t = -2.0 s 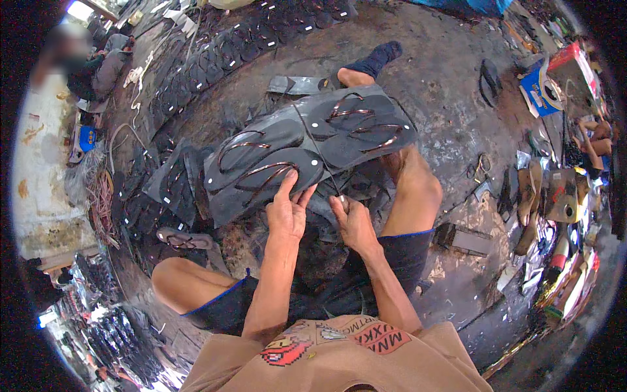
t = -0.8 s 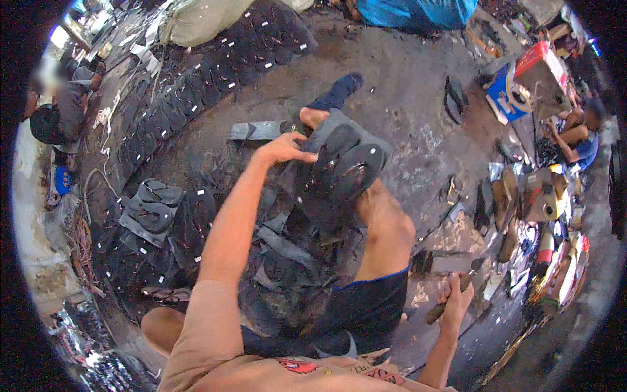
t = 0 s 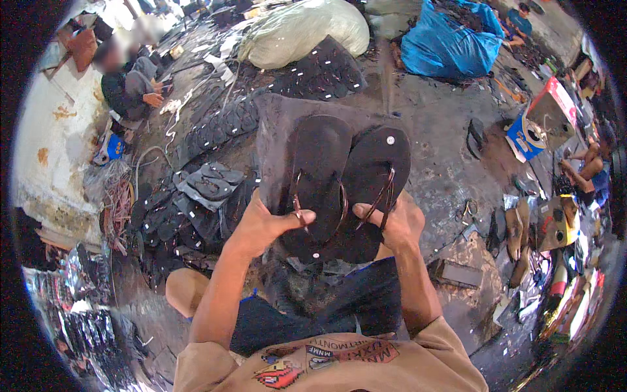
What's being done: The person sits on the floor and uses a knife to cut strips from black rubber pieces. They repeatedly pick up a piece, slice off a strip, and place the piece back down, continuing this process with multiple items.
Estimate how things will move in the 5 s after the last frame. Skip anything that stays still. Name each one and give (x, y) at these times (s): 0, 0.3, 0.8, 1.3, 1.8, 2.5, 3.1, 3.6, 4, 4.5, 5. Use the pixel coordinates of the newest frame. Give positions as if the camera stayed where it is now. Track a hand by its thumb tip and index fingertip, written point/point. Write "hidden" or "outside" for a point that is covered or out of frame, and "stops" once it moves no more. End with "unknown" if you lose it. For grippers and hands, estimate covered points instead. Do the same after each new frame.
long knife with wooden handle: (411, 237) (379, 219) (324, 188) (329, 208) (349, 183) (325, 243) (322, 238) (312, 213) (303, 188) (338, 158) (317, 304)
black flip-flop on rubber backing: (315, 188) (312, 178) (289, 232) (294, 237) (297, 233) (293, 226) (293, 225) (290, 224) (249, 238) (297, 266) (258, 311)
black flip-flop on rubber backing: (373, 191) (350, 180) (317, 220) (316, 220) (322, 220) (322, 208) (319, 208) (318, 207) (325, 212) (334, 219) (334, 219)
left hand: (314, 219)/(301, 181) (309, 199)/(282, 177) (288, 259)/(285, 259) (315, 252)/(314, 254) (314, 249)/(311, 251) (303, 230)/(308, 239) (305, 234)/(306, 239) (299, 233)/(299, 238) (256, 284)/(260, 279) (293, 246)/(279, 222) (241, 267)/(245, 258)
right hand: (362, 208)/(383, 188) (336, 196)/(346, 183) (312, 213)/(314, 215) (326, 226)/(328, 221) (345, 206)/(347, 207) (336, 276)/(350, 279) (327, 255)/(332, 254) (305, 246)/(310, 239) (292, 199)/(291, 216) (301, 235)/(312, 224) (353, 336)/(357, 330)

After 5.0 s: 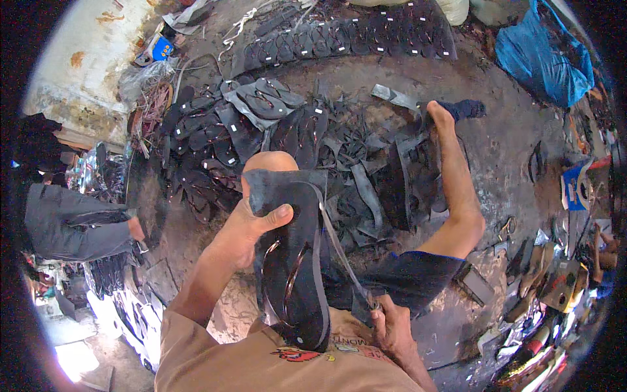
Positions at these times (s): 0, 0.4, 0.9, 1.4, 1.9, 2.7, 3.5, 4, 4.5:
long knife with wooden handle: (347, 265) (332, 200) (359, 155) (375, 221) (341, 198) (313, 160) (378, 136) (349, 268) (323, 164)
black flip-flop on rubber backing: (292, 263) (299, 252) (275, 208) (315, 161) (312, 188) (306, 189) (314, 245) (310, 268) (319, 252)
left hand: (290, 207)/(294, 195) (308, 213)/(300, 183) (286, 195)/(318, 187) (327, 149)/(327, 144) (335, 211)/(322, 189) (317, 196)/(306, 192) (306, 190)/(311, 181) (302, 218)/(307, 211) (307, 204)/(308, 190)
right hand: (370, 311)/(375, 305) (376, 244)/(383, 237) (379, 184)/(370, 142) (379, 259)/(387, 252) (371, 250)/(378, 239) (346, 215)/(348, 208) (372, 222)/(369, 201) (379, 308)/(386, 304) (342, 172)/(336, 167)

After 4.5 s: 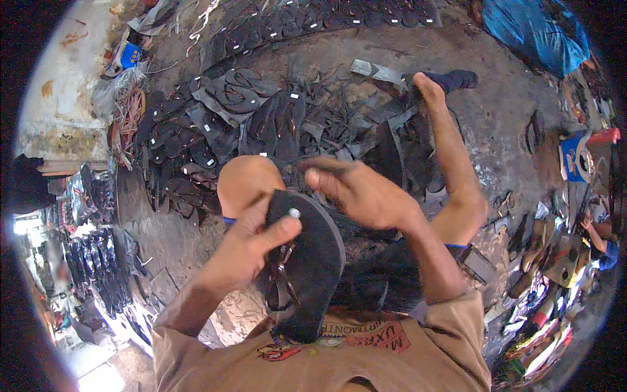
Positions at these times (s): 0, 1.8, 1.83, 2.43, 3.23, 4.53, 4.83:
long knife with wooden handle: (299, 165) (536, 230) (535, 225) (471, 224) (310, 196) (337, 268) (303, 211)
black flip-flop on rubber backing: (389, 155) (389, 155) (389, 155) (346, 155) (299, 181) (291, 278) (290, 270)
left hand: (284, 216)/(286, 196) (386, 180)/(353, 161) (397, 184)/(363, 164) (359, 189)/(359, 167) (302, 208)/(297, 188) (281, 234)/(286, 216) (291, 234)/(289, 217)
right hand: (320, 172)/(315, 164) (515, 234)/(508, 230) (512, 234)/(504, 231) (471, 229)/(454, 225) (347, 247)/(358, 242) (369, 319)/(372, 310) (352, 257)/(356, 245)

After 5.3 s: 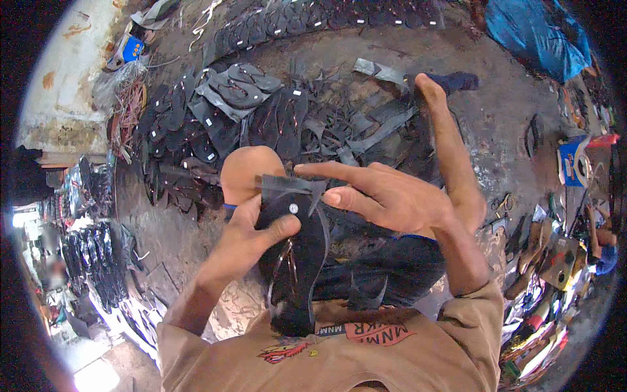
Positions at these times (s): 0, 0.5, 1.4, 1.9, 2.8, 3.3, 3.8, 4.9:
long knife with wooden handle: (289, 184) (382, 88) (331, 178) (312, 206) (354, 105) (332, 229) (302, 182) (358, 209)
black flip-flop on rubber backing: (293, 260) (282, 132) (296, 198) (283, 208) (301, 250) (289, 275) (297, 269) (288, 187)
left hand: (290, 212)/(294, 194) (295, 127)/(296, 109) (323, 212)/(308, 188) (295, 233)/(295, 217) (288, 200)/(298, 183) (291, 226)/(295, 209) (319, 243)/(326, 224) (320, 220)/(315, 195)
right hand: (336, 196)/(317, 160) (387, 195)/(381, 155) (371, 237)/(370, 218) (359, 268)/(363, 257) (342, 213)/(343, 191) (375, 273)/(382, 265) (336, 178)/(321, 162) (393, 260)/(397, 254)

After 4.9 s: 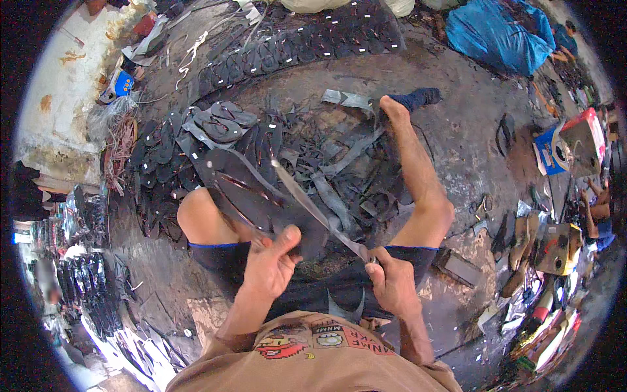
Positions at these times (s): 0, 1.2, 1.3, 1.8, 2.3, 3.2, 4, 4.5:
long knife with wooden handle: (326, 221) (433, 184) (421, 181) (400, 61) (374, 116) (322, 189) (319, 199) (385, 89)
black flip-flop on rubber backing: (218, 127) (214, 129) (217, 126) (273, 121) (291, 158) (294, 164) (288, 167) (312, 196)
black flip-flop on rubber backing: (236, 115) (233, 114) (236, 114) (351, 129) (344, 152) (330, 164) (328, 176) (372, 168)
left hand: (287, 229)/(283, 208) (215, 134)/(199, 147) (213, 130)/(206, 138) (263, 168)/(256, 142) (283, 199)/(288, 182) (310, 189)/(312, 194) (296, 199)/(298, 205) (290, 274)/(290, 227)
right hand: (363, 265)/(369, 261) (403, 218)/(405, 217) (390, 213)/(392, 213) (347, 150)/(348, 129) (347, 146)/(345, 146) (337, 225)/(348, 233) (310, 169)/(318, 169) (334, 137)/(329, 149)

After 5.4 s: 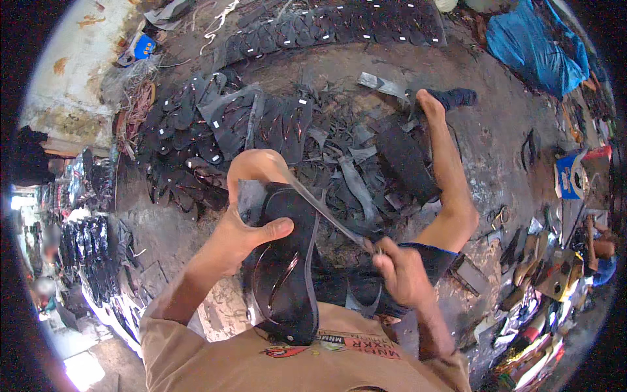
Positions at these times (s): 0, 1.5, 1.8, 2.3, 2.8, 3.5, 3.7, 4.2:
long knife with wooden handle: (331, 218) (342, 196) (323, 197) (310, 167) (387, 105) (342, 280) (336, 247) (273, 176)
black flip-flop on rubber backing: (286, 265) (298, 178) (290, 176) (299, 185) (303, 196) (294, 270) (303, 268) (298, 255)
left hand: (292, 221)/(285, 195) (325, 193)/(312, 173) (312, 186)/(304, 174) (314, 200)/(299, 188) (320, 237)/(302, 207) (273, 210)/(289, 204) (297, 220)/(299, 208) (320, 223)/(326, 203)
right hand: (372, 261)/(379, 255) (375, 257)/(381, 251) (344, 261)/(351, 255) (344, 226)/(347, 214) (375, 116)/(373, 124) (369, 326)/(370, 310) (369, 288)/(371, 282) (329, 186)/(318, 168)

